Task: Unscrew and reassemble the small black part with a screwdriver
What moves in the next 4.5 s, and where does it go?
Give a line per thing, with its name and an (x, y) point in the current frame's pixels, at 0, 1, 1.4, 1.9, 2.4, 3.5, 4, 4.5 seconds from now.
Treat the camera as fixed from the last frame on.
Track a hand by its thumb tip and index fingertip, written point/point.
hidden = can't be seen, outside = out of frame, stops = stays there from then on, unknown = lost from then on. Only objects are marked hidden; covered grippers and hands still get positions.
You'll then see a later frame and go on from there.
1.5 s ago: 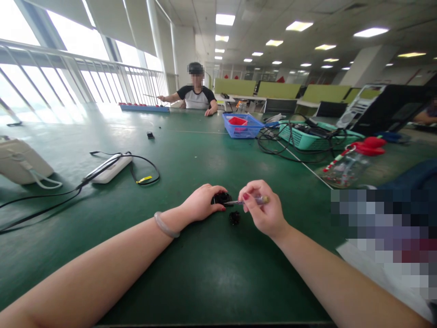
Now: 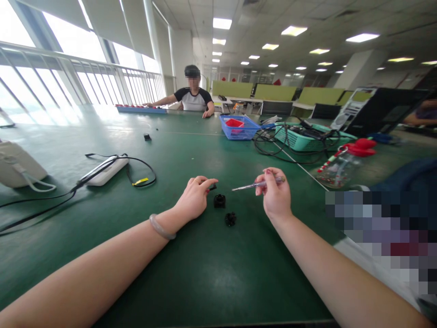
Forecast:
small screwdriver: (258, 184) (251, 202) stops
black plastic housing: (219, 200) (227, 221) (214, 222) (115, 205) (108, 204) (111, 203) (105, 203) (105, 203)
small black insert: (231, 219) hidden hidden hidden (97, 185) hidden hidden hidden
thin black plastic frame: (212, 188) hidden hidden hidden (90, 209) hidden (90, 207) (86, 194)
left hand: (207, 190)/(218, 182) (238, 235)/(240, 215) (225, 238)/(221, 226) (129, 205)/(128, 203) (108, 184)/(105, 178) (106, 199)/(107, 191) (95, 196)/(93, 191) (90, 197)/(83, 187)
right hand: (267, 170)/(267, 172) (256, 172)/(251, 181) (257, 173)/(252, 180) (256, 175)/(252, 180) stops

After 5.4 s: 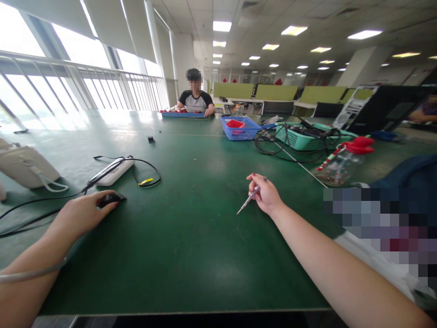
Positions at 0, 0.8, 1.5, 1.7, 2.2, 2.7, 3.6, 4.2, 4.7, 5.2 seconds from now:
small screwdriver: (248, 200) (246, 182) (236, 205) (236, 206) (234, 208) (238, 204) (244, 195) (229, 217) (229, 217) (235, 210)
black plastic housing: (111, 200) (220, 197) (216, 197) stops
left hand: (118, 201)/(111, 192) (221, 203)/(224, 194) (220, 204)/(221, 192) stops
right hand: (252, 173)/(249, 179) (244, 181)/(245, 181) (234, 206)/(232, 209) (232, 209)/(231, 210) (230, 211)/(229, 212) (235, 207)/(233, 208) (245, 190)/(239, 194) (226, 222)/(224, 226) (226, 223)/(224, 226) (232, 214)/(229, 216)

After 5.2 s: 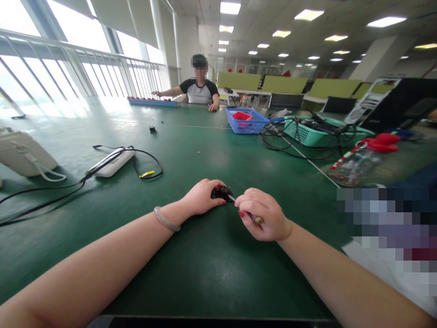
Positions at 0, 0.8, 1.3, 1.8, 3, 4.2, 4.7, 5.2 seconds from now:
small screwdriver: (246, 210) (254, 190) (244, 185) (244, 189) (254, 189) (244, 195) (244, 191) (264, 189)
left hand: (225, 201)/(226, 189) (225, 202)/(226, 189) (226, 202)/(226, 189) (225, 201)/(226, 190) (224, 200)/(228, 187) (226, 201)/(228, 188) (224, 197)/(228, 185) (209, 184)/(219, 177)
right hand: (242, 214)/(239, 216) (254, 186)/(248, 189) (254, 172)/(254, 178) (256, 171)/(257, 180) (251, 183)/(249, 187) (238, 194)/(238, 193) (237, 190)/(236, 189) (271, 167)/(267, 171)

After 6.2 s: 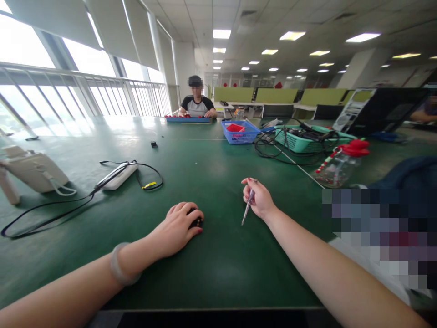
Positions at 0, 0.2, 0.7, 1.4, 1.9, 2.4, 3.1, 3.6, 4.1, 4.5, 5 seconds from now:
black plastic housing: (195, 220) (154, 217) (118, 203) (118, 203) (122, 203) (121, 203) (119, 204) (120, 204) (121, 203) (122, 204) (119, 207)
left hand: (202, 228)/(203, 220) (159, 221)/(162, 214) (109, 191)/(108, 182) (113, 196)/(117, 192) (118, 198)/(121, 193) (114, 199)/(122, 194) (113, 199)/(121, 190) (113, 200)/(121, 190) (112, 198)/(119, 188) (118, 203)/(124, 193) (113, 210)/(109, 203)

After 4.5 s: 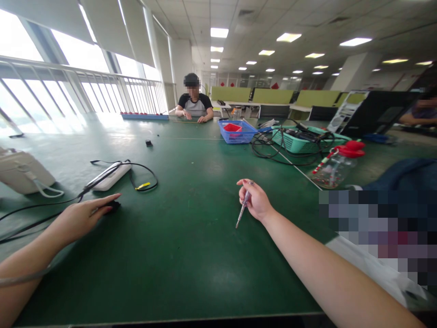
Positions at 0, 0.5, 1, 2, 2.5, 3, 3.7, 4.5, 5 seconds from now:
small screwdriver: (242, 208) (243, 208) (243, 208) (242, 208) (243, 208) (242, 209) (242, 208) (238, 194) (234, 201)
black plastic housing: (113, 206) (111, 209) (110, 209) (116, 209) (113, 209) (111, 210) (110, 211) (217, 201) (211, 199)
thin black plastic frame: (94, 215) (92, 213) (81, 197) (118, 203) hidden hidden hidden hidden hidden
left hand: (109, 206)/(116, 194) (104, 212)/(100, 205) (88, 203)/(92, 183) (119, 208)/(114, 200) unknown
right hand: (243, 180)/(240, 185) (242, 181)/(239, 185) (242, 180)/(239, 185) (242, 181)/(239, 185) (242, 181)/(239, 185) (242, 181)/(239, 185) (242, 181)/(239, 185) (243, 183)/(242, 183) (230, 201)/(228, 202)

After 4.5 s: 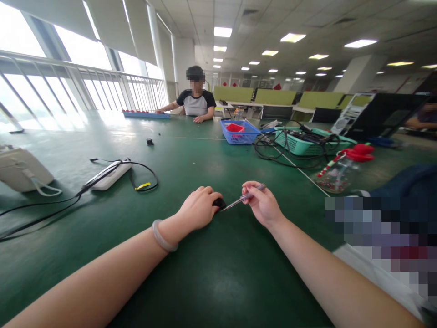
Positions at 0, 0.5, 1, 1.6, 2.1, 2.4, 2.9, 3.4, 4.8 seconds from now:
small screwdriver: (242, 198) (238, 206) (235, 212) (232, 220) (231, 223) (231, 225) (230, 224) (231, 220) (229, 221)
black plastic housing: (219, 204) (213, 202) stops
right hand: (247, 186)/(246, 186) (234, 205)/(232, 206) (231, 213)/(226, 212) (223, 225)/(228, 222) (224, 222)/(227, 225) (224, 225)/(226, 227) (222, 224)/(225, 226) (225, 219)/(226, 223) (222, 218)/(223, 221)

